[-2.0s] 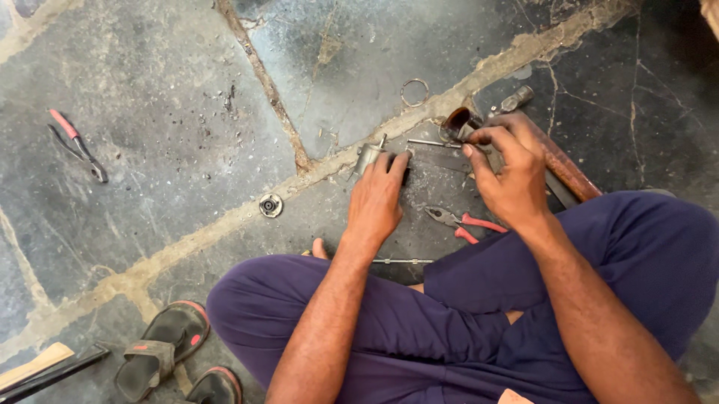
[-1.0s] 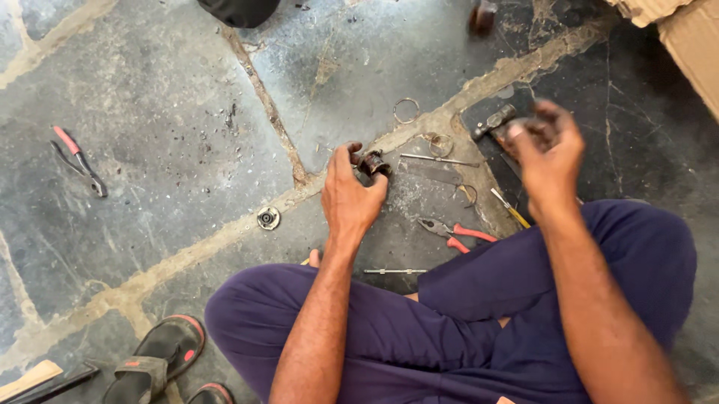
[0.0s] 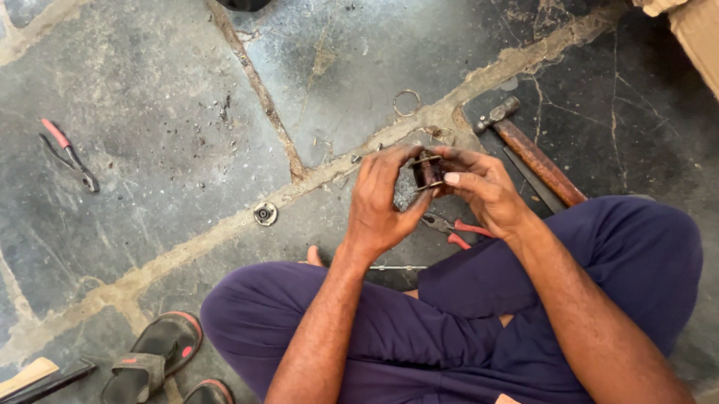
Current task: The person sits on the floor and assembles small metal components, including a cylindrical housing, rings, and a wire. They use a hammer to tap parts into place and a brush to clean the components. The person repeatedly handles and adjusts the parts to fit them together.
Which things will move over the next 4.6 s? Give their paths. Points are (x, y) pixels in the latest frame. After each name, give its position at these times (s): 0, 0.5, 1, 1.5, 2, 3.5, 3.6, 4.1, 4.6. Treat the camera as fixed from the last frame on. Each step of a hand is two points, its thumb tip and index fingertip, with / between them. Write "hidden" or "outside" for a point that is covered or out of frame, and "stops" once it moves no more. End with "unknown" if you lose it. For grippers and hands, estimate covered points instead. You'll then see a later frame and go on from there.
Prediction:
small spool of dark copper winding: (427, 172) (410, 169) (413, 171) (415, 170) (374, 146) (407, 158) (407, 157) (414, 154) (383, 141)
left hand: (428, 189)/(413, 147) (411, 180)/(400, 139) (419, 186)/(405, 142) (423, 183)/(396, 138) (386, 156)/(332, 130) (395, 160)/(387, 145) (396, 162)/(387, 145) (406, 164)/(392, 140) (373, 151)/(356, 130)
right hand: (453, 176)/(434, 154) (439, 178)/(440, 157) (425, 194)/(431, 183) (445, 171)/(453, 168) (427, 189)/(433, 183) (415, 196)/(427, 167) (414, 196)/(427, 167) (437, 170)/(443, 164) (437, 189)/(440, 180)

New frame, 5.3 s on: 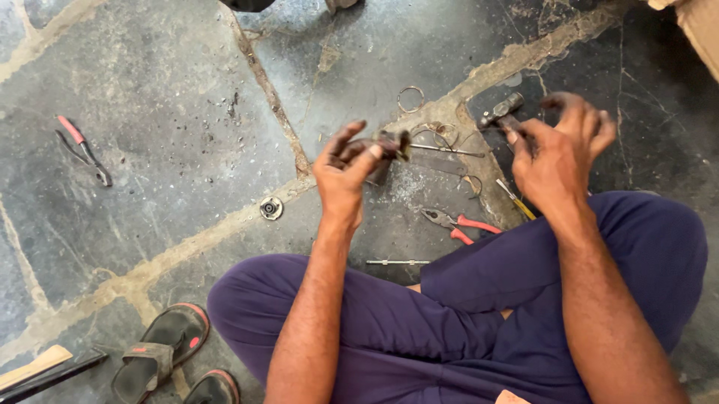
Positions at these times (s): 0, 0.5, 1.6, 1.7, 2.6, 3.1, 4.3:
small spool of dark copper winding: (392, 145) (346, 136) (412, 145) (404, 145) (329, 149) (329, 161) (336, 161)
thin wire strand: (440, 137) (431, 128) (441, 128) (440, 128) (408, 142) (430, 140) (443, 130)
left hand: (377, 151)/(361, 123) (336, 145)/(316, 132) (402, 159)/(386, 134) (395, 155)/(376, 128) (318, 156)/(309, 152) (320, 165)/(310, 161) (439, 182)/(437, 165)
right hand: (513, 140)/(518, 136) (508, 146)/(516, 138) (461, 145)/(460, 140) (469, 139)/(467, 135) (511, 195)/(514, 159) (488, 186)/(491, 168) (480, 136)/(468, 141)

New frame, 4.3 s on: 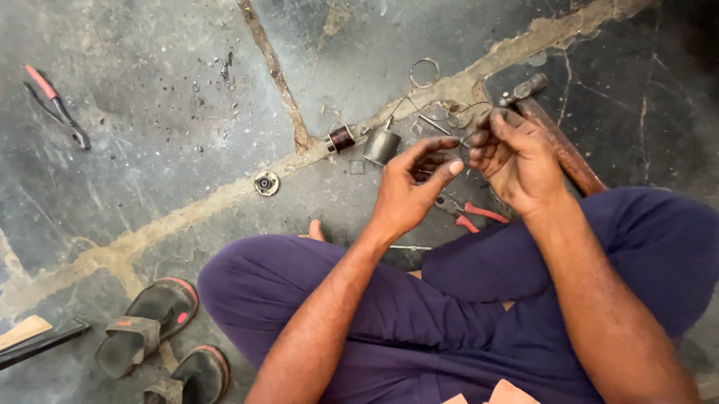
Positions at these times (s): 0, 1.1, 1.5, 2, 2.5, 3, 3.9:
small spool of dark copper winding: (340, 139) hidden hidden (360, 176) (370, 175) (379, 174) hidden
thin wire strand: (461, 109) (421, 169) (420, 171) (448, 156) (455, 165) (456, 169) (425, 160)
left hand: (454, 168)/(452, 148) (400, 144)/(402, 136) (405, 139)/(395, 129) (432, 158)/(443, 147) (445, 168)/(456, 165) (451, 180)/(460, 173) (422, 144)/(434, 140)
right hand: (502, 117)/(487, 123) (435, 177)/(432, 193) (429, 183)/(432, 197) (457, 168)/(462, 166) (465, 160)/(471, 154) (462, 161)/(470, 156) (429, 169)/(430, 165)

